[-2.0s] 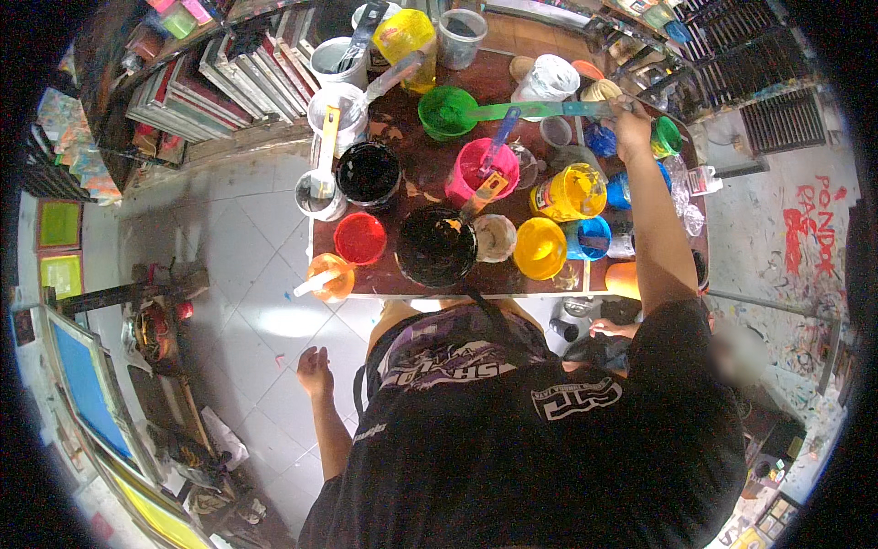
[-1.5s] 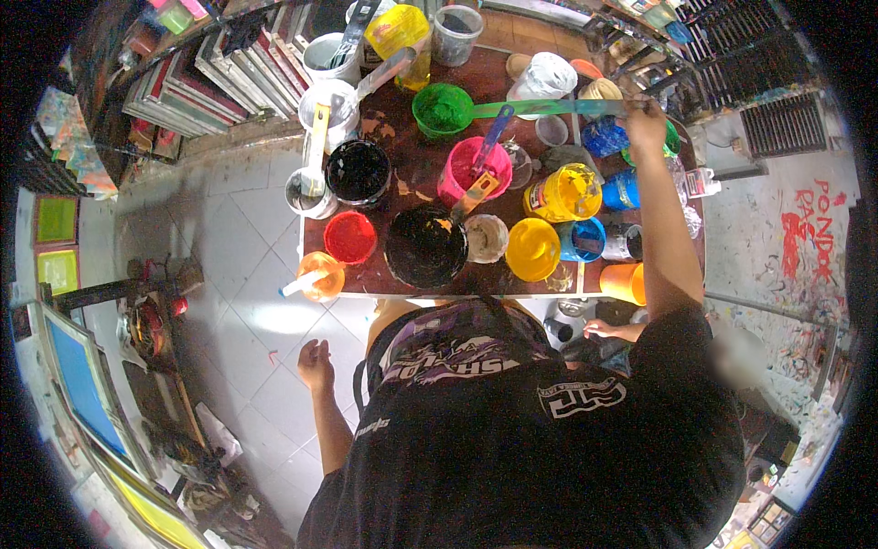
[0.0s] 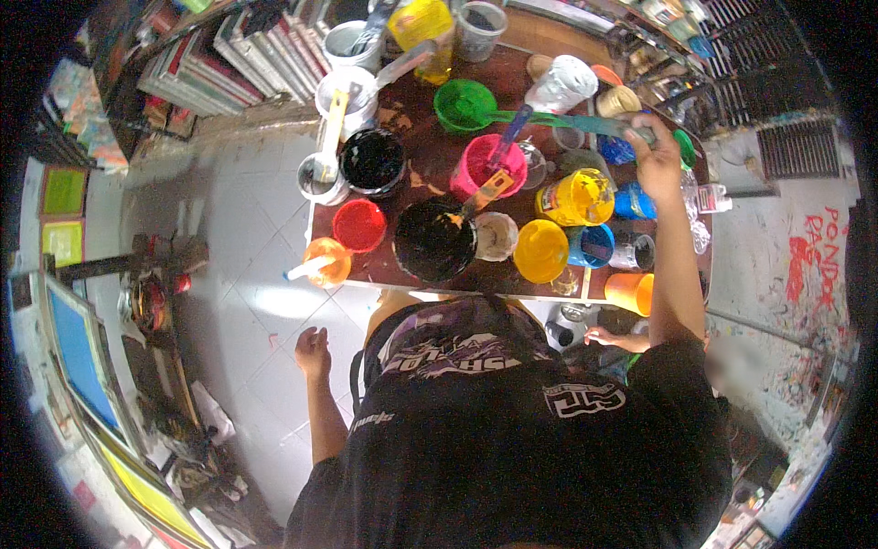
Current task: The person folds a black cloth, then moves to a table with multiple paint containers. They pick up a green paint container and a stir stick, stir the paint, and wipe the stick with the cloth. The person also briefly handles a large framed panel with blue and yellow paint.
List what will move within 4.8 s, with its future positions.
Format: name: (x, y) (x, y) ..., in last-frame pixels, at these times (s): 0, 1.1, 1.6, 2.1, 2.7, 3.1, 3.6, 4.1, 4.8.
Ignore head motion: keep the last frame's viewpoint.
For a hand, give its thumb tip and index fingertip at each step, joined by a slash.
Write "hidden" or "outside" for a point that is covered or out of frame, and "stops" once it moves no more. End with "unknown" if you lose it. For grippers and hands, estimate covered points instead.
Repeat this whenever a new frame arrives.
long green-stained spatula with teal handle: (569, 122) (628, 157) (659, 177) (690, 217) (703, 206) (692, 187) (692, 218) (683, 255) (678, 266)
left hand: (325, 333)/(316, 329) (278, 298)/(270, 294) (223, 302)/(211, 301) (548, 253)/(555, 226) (383, 172)/(378, 150) (441, 80)/(442, 92) (473, 77)/(466, 70) (496, 76)/(464, 92) (448, 111)/(441, 108)
right hand: (629, 131)/(631, 123) (594, 280)/(575, 235) (618, 266)/(615, 260) (649, 281)/(655, 270) (642, 280)/(654, 275) (641, 258)/(653, 257) (641, 280)/(650, 281) (647, 289)/(653, 289) (645, 293)/(651, 293)

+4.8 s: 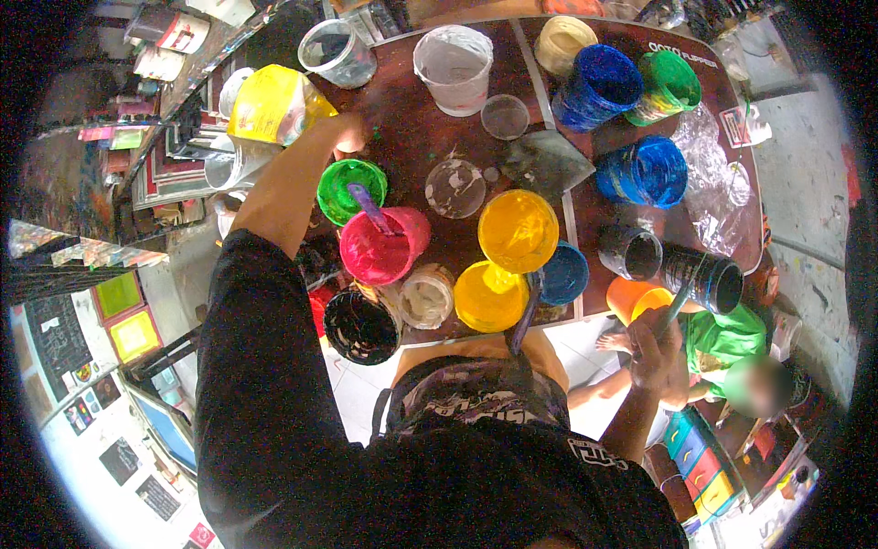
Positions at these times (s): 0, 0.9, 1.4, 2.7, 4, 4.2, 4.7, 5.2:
long green-stained spatula with teal handle: (689, 279) (692, 303) (704, 276) (645, 210) (630, 300) (626, 340) (649, 370) (625, 362)
green paint tub: (351, 191) (334, 218) (342, 215) stops
black paint bucket with wooden-handled stirrer: (362, 324) (362, 324) (362, 324) (362, 324) (369, 313) (368, 312) (367, 306) (379, 333)
left hand: (361, 152)/(359, 146) (368, 176)/(346, 184) (317, 95)/(339, 86) (289, 383)/(296, 364) (417, 315)/(361, 303) (418, 313)/(359, 303) (416, 306)/(353, 298) (417, 334)/(356, 323)
right hand: (637, 326)/(647, 325) (641, 336)/(651, 338) (651, 326)/(661, 320) (599, 302)/(610, 302) (597, 356)/(603, 355) (588, 381)/(596, 382) (589, 426)/(594, 427) (567, 434)/(579, 421)

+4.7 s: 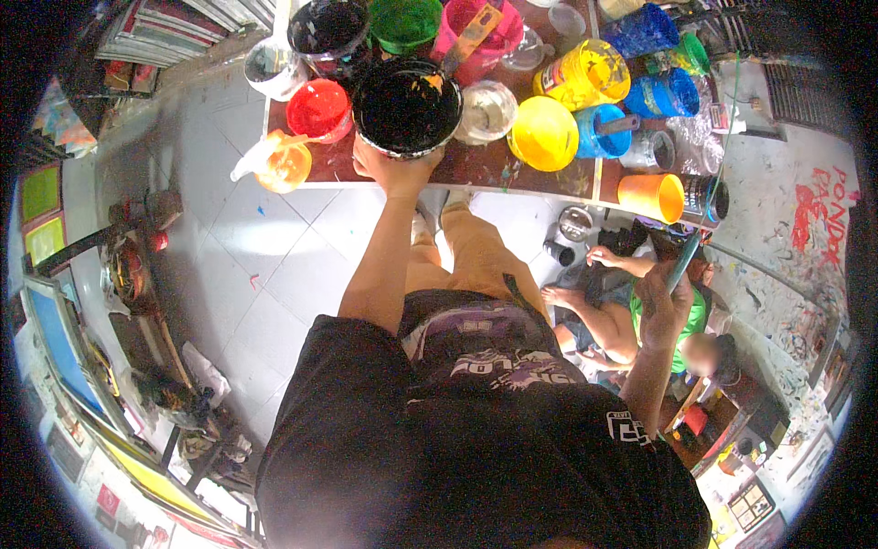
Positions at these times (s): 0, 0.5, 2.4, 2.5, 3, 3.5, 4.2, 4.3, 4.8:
long green-stained spatula with teal handle: (713, 192) (719, 151) (724, 122) (723, 119) (719, 122) (723, 120) (696, 106) (701, 111) (717, 126)
black paint bucket with wooden-handled stirrer: (406, 106) (412, 140) outside outside outside outside outside stops
left hand: (443, 141)/(370, 113) (435, 172)/(367, 137) outside outside outside outside (412, 102)/(417, 94) (416, 97)/(422, 90) (426, 50)/(433, 46)
right hand: (651, 272)/(657, 272) (653, 258)/(657, 249) (690, 191)/(692, 190) (688, 192)/(691, 191) (678, 198)/(685, 193) (681, 194)/(685, 196) (657, 226)/(659, 224) (658, 237)/(660, 232) (676, 244)/(680, 234)

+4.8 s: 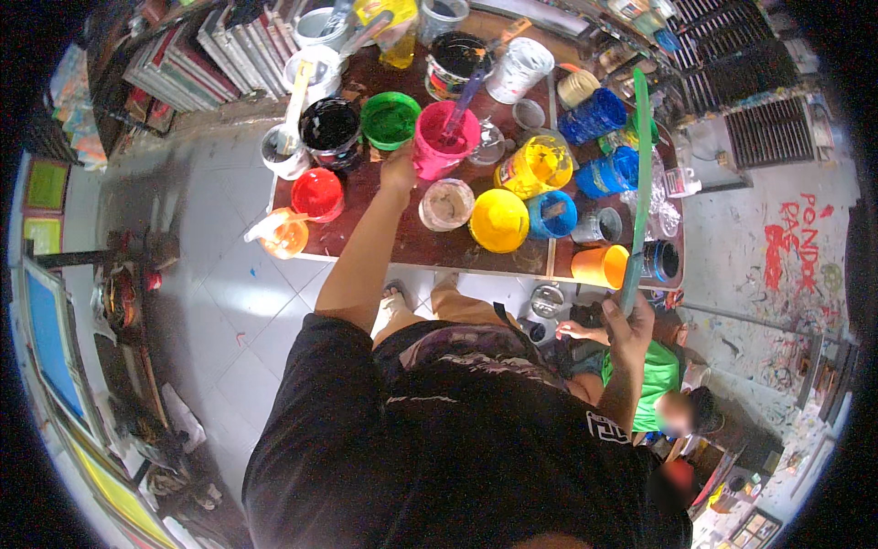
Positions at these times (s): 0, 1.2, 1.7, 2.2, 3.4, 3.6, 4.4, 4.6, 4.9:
long green-stained spatula with teal handle: (642, 199) (468, 144) (435, 135) (433, 169) (450, 230) (447, 212) (417, 226) (422, 237) (429, 259)
green paint tub: (391, 121) (391, 121) (393, 121) (398, 156) (380, 211) (380, 211) (384, 208) stops
pink paint tub with purple stirrer: (444, 139) (497, 133) stops
left hand: (410, 146)/(416, 142) (367, 241)/(379, 237) (345, 265)/(361, 258) (342, 276)/(356, 271) (367, 279)/(343, 267) (380, 266)/(341, 245) (402, 238)/(358, 214) stops
right hand: (607, 305)/(612, 297) (536, 188)/(519, 150) (502, 135)/(474, 117) (494, 160)/(468, 156) (522, 271)/(516, 263) (499, 292)/(487, 283) (436, 289)/(443, 274) (442, 301)/(447, 290) (453, 320)/(455, 314)

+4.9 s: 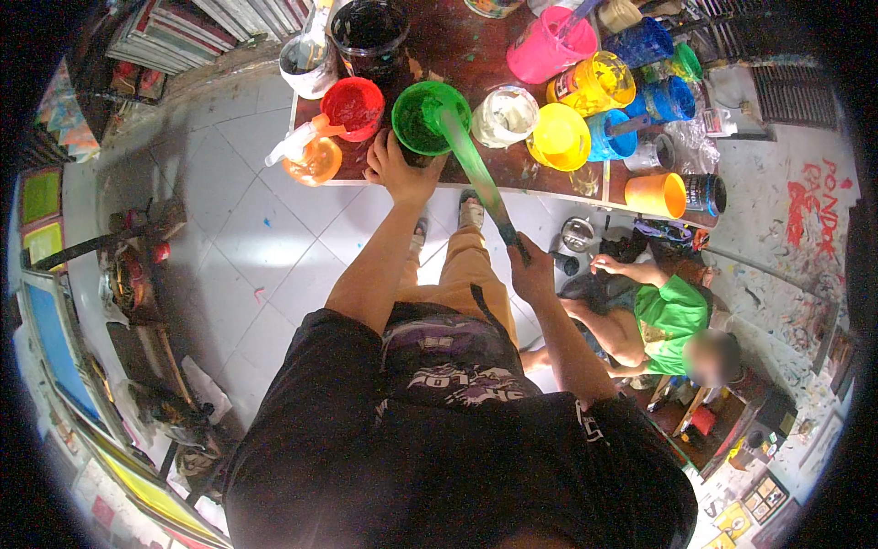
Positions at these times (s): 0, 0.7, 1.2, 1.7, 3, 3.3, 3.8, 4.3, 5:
long green-stained spatula with teal handle: (480, 180) (525, 198) (468, 157) (425, 146) (510, 195) (533, 199) (467, 132) (449, 135) (506, 190)
right hand: (512, 247)/(512, 241) (579, 267)/(577, 247) (528, 244)/(517, 230) (491, 193)/(494, 167) (572, 246)/(573, 222) (594, 259)/(593, 231) (509, 209)/(509, 189) (497, 205)/(500, 177) (551, 247)/(552, 235)

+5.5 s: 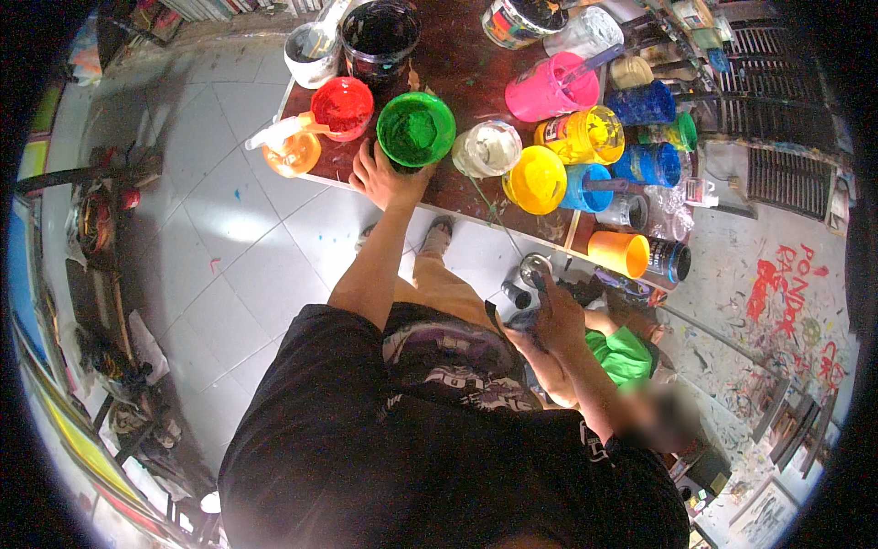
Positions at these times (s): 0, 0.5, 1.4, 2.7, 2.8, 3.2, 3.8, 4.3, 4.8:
long green-stained spatula with teal handle: (505, 231) (437, 209) (437, 161) (494, 254) (505, 233) (491, 176) (458, 150) (436, 159) (502, 113)
left hand: (434, 160)/(382, 137) (400, 158)/(380, 141) (426, 164)/(381, 137) (434, 159)/(381, 137) (437, 160)/(381, 137) (415, 175)/(368, 148) (409, 214)/(378, 182) (406, 208)/(395, 191) (308, 197)/(397, 164)
right hand: (538, 300)/(543, 278) (480, 274)/(487, 249) (469, 218)/(463, 231) (515, 334)/(522, 303) (515, 330)/(524, 306) (524, 267)/(547, 246) (493, 236)/(507, 211) (466, 221)/(447, 222) (510, 186)/(488, 181)

